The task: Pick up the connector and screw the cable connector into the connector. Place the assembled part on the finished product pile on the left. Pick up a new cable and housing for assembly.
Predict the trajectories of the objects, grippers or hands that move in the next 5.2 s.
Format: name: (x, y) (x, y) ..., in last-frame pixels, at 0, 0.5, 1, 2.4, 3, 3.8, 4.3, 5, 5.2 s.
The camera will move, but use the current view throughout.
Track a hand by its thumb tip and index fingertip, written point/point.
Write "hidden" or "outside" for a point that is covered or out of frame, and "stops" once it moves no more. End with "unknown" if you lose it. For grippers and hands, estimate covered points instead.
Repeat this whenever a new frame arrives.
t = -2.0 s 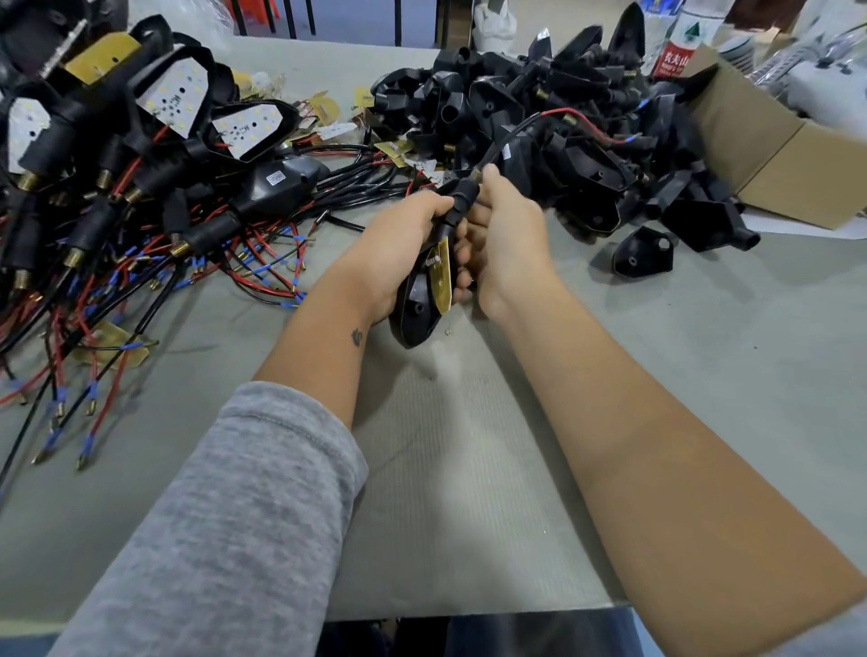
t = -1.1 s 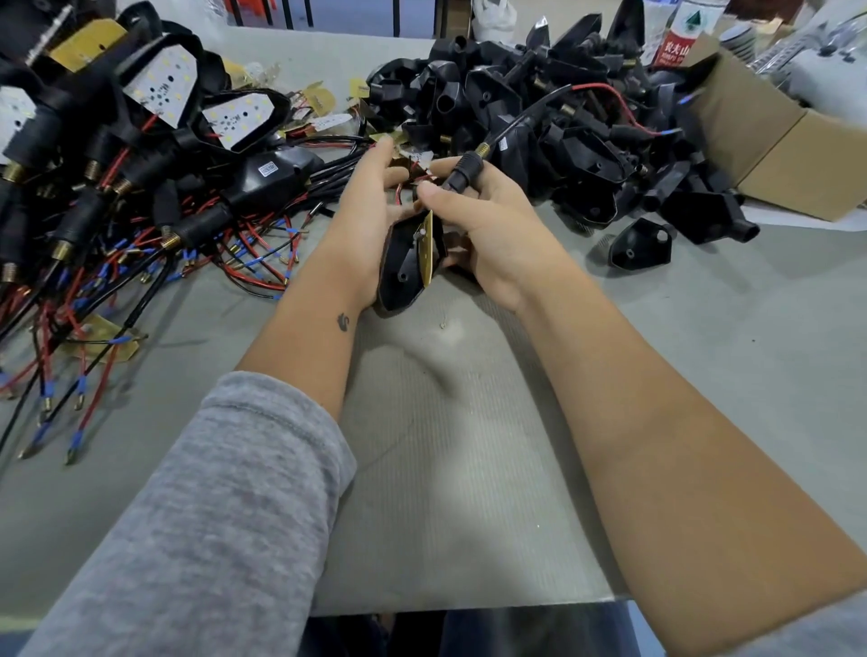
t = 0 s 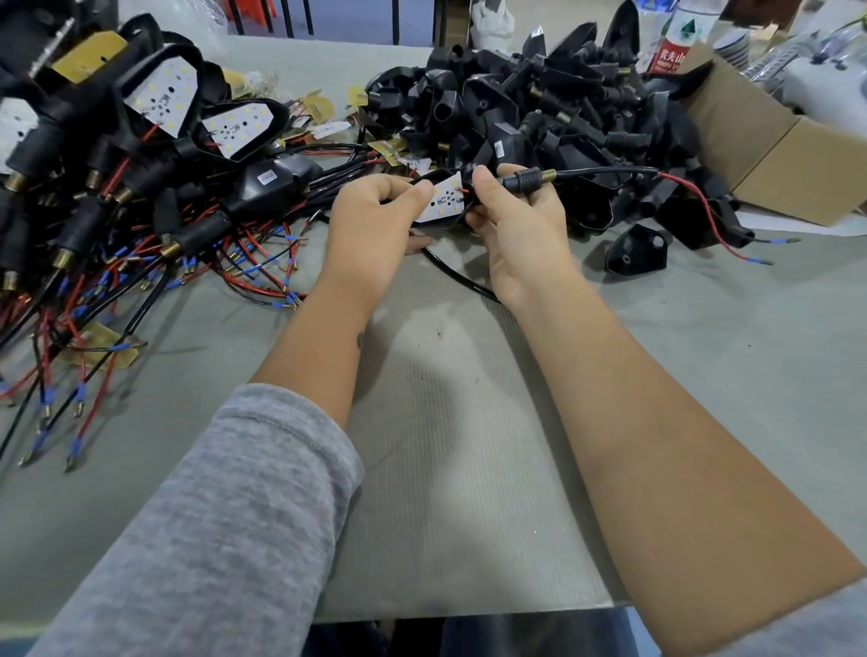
assembled black LED lamp with stem and wires: (458, 194) (453, 200) (439, 189) (356, 125) (141, 3) (155, 52) (152, 65) stops
black cable with white LED board: (462, 279) (462, 279) (462, 279) (462, 279) (462, 279) (412, 237) (410, 192) (475, 189) (497, 178)
left hand: (423, 183)/(428, 202) (411, 191)/(416, 212) (402, 180)/(365, 166) (396, 158)/(414, 173) (109, 54)/(103, 76) (235, 123)/(258, 101) (380, 182)/(385, 169) (446, 189)/(469, 214) (485, 250)/(503, 244)
right hand: (474, 177)/(494, 173) (471, 175)/(491, 178) (477, 165)/(477, 171) (433, 191)/(421, 185) (119, 174)/(80, 138) (419, 237)/(432, 238) (415, 210)/(413, 212) (472, 140)/(464, 140) (510, 122)/(507, 122)

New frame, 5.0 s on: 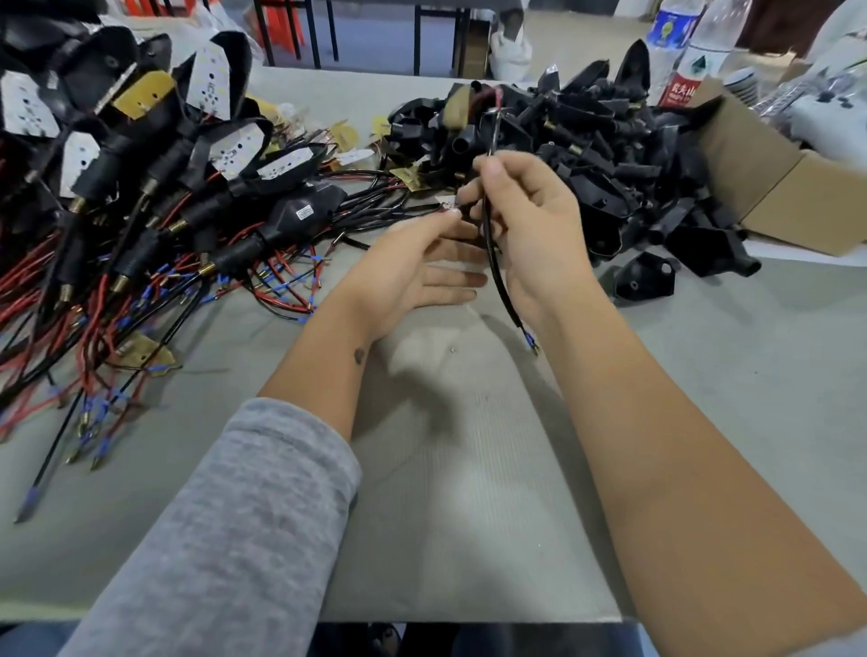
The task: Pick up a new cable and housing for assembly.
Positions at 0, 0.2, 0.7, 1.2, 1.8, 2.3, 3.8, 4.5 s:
black cable with white LED board: (488, 217) (509, 207) (546, 190) (530, 210) (532, 207) (553, 189) (537, 204) (591, 198)
black plastic lamp housing: hidden (481, 229) (481, 229) (481, 229) (481, 229) (481, 229) (458, 271) (455, 256)
left hand: (461, 216)/(482, 239) (497, 274)/(514, 268) (399, 183)/(412, 234) (444, 215)/(417, 257) (464, 237)/(453, 259) (469, 240)/(464, 258) (440, 244)/(449, 227) (430, 234)/(437, 237)
right hand: (487, 173)/(478, 173) (522, 157)/(519, 157) (590, 168)/(584, 174) (560, 185)/(559, 197) (576, 178)/(553, 193) (496, 207)/(488, 208) (481, 205)/(465, 210) (557, 190)/(536, 197)

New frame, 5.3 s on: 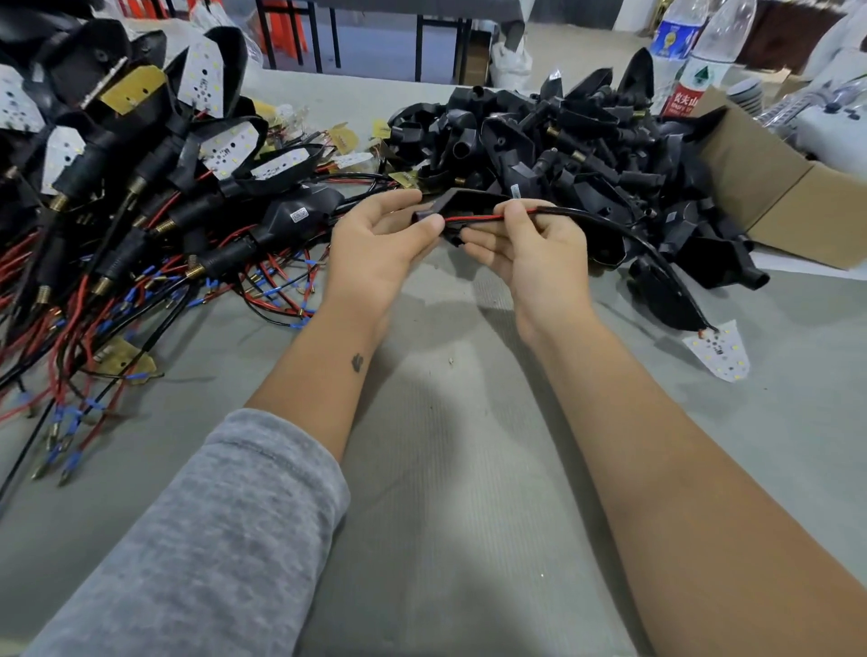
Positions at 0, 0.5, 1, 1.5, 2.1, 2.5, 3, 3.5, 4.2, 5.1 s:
black cable with white LED board: (576, 214) (556, 218) (522, 213) (518, 215) (512, 222) (510, 224) (504, 225) (435, 209) (374, 203) (349, 210)
black plastic lamp housing: (467, 214) (468, 191) (495, 206) (479, 215) (471, 218) (472, 220) (473, 221) (479, 203) (431, 227) (441, 238)
left hand: (438, 224)/(422, 198) (421, 198)/(424, 200) (393, 197)/(427, 193) (419, 219)/(431, 207) (413, 221)/(424, 205) (422, 221)/(434, 208) (414, 215)/(433, 211) (388, 188)/(416, 181) (342, 198)/(362, 187) (401, 206)/(407, 206)
right hand: (514, 206)/(493, 213) (481, 209)/(468, 211) (479, 207)/(467, 209) (491, 207)/(474, 220) (480, 214)/(462, 228) (478, 216)/(465, 232) (470, 217)/(458, 239) (508, 202)/(484, 215) (442, 263)/(439, 236) (476, 246)/(489, 252)

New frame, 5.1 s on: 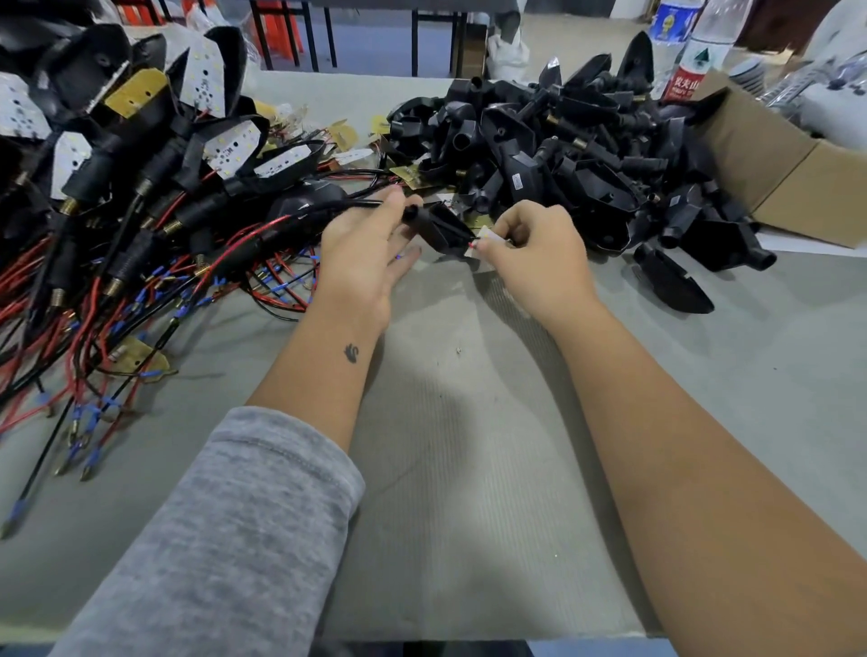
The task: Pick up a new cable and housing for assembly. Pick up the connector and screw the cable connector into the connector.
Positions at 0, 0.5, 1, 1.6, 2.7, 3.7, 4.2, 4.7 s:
black cable with white LED board: (352, 205) (348, 196) (359, 194) (353, 189) (502, 163) (427, 250) (453, 308) (485, 347)
black plastic lamp housing: (444, 229) (444, 219) (466, 228) (472, 225) (498, 336) (544, 372) (528, 457) (541, 524)
left hand: (403, 199)/(409, 199) (405, 213)/(400, 193) (430, 212)/(437, 192) (397, 185)/(424, 180) (500, 262)/(473, 248) (306, 191)/(333, 194) (388, 194)/(405, 193) (464, 230)/(479, 233)
right hand: (480, 236)/(492, 242) (478, 225)/(471, 221) (479, 226)/(482, 216) (471, 226)/(480, 223) (501, 189)/(483, 211) (443, 257)/(455, 293) (435, 251)/(435, 279) (482, 213)/(477, 221)

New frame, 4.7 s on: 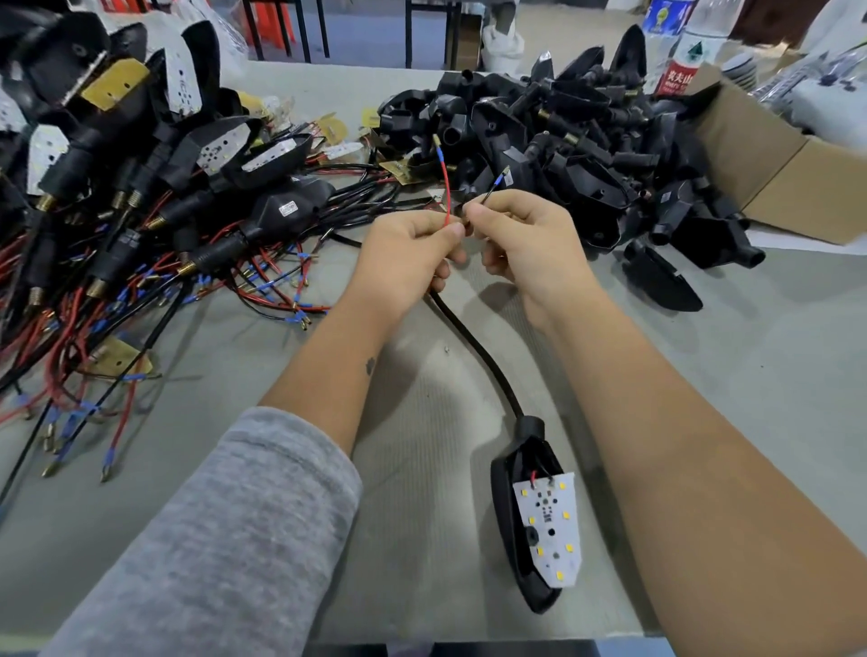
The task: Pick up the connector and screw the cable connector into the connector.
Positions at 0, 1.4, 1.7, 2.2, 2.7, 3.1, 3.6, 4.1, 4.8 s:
black cable with white LED board: (474, 345) (436, 354) (443, 356) (441, 357) (441, 356) (440, 360) (439, 354) (443, 354) (453, 362)
black plastic lamp housing: (528, 522) (474, 503) (473, 518) (475, 521) (473, 520) (471, 520) (471, 520) (472, 524) (473, 533)
black connector stem with brass thread: hidden (511, 191) (512, 192) (506, 199) (501, 204) (496, 197) (492, 194) (502, 189) (447, 223)
left hand: (453, 227)/(468, 230) (446, 219)/(455, 218) (437, 225)/(449, 232) (427, 234)/(448, 222) (445, 214)/(453, 218) (446, 221)/(449, 229) (438, 204)/(443, 215) (441, 202)/(447, 212) (417, 197)/(438, 212)
right hand: (470, 210)/(465, 218) (496, 194)/(487, 200) (509, 181)/(487, 190) (498, 193)/(495, 206) (490, 200)/(492, 208) (490, 186)/(478, 195) (477, 196)/(482, 201) (486, 184)/(492, 196) (428, 240)/(432, 225)

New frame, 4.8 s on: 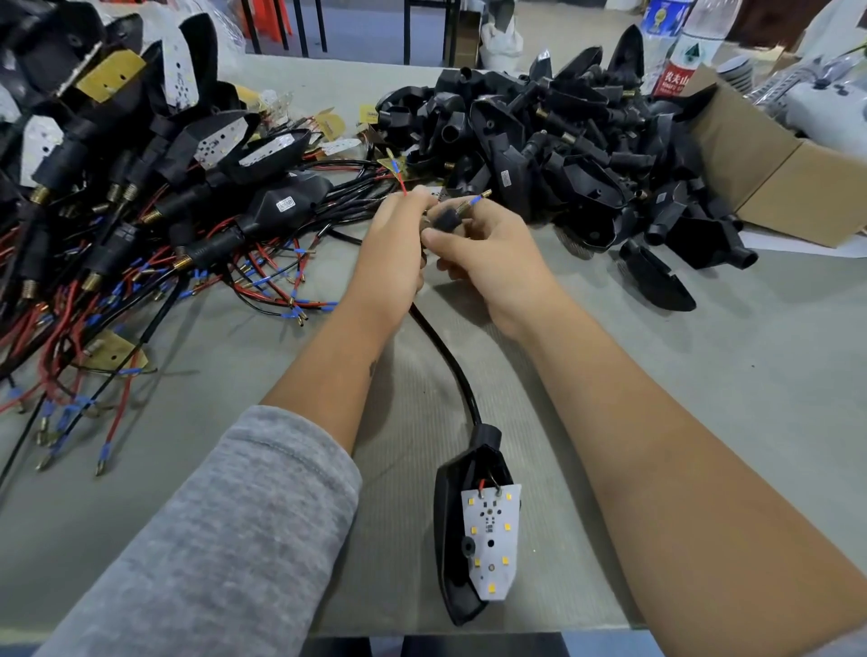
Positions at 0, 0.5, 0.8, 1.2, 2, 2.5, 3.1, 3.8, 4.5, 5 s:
black cable with white LED board: (450, 359) (457, 347) (467, 346) (482, 344) (481, 341) (482, 340) (485, 341) (469, 345) (466, 346) (474, 347)
black plastic lamp housing: (469, 528) (459, 511) (457, 500) (452, 495) (454, 486) (455, 488) (456, 490) (459, 503) stops
black connector stem with brass thread: (446, 221) (460, 224) (478, 225) (482, 223) (485, 218) (490, 213) (488, 214) (461, 209) (462, 214) (470, 208)
left hand: (416, 194)/(436, 209) (396, 208)/(425, 193) (342, 205)/(361, 184) (366, 203)/(372, 185) (404, 198)/(415, 207) (436, 217)/(444, 222) (434, 210)/(444, 219) (419, 210)/(432, 225) (419, 208)/(431, 220) (434, 206)/(432, 233)
right hand: (427, 237)/(431, 222) (474, 204)/(454, 205) (495, 205)/(471, 203) (503, 205)/(478, 203) (517, 199)/(482, 201) (523, 201)/(488, 200) (519, 197)/(488, 197) (492, 187)/(460, 192) (494, 194)/(465, 195) (496, 190)/(467, 189)

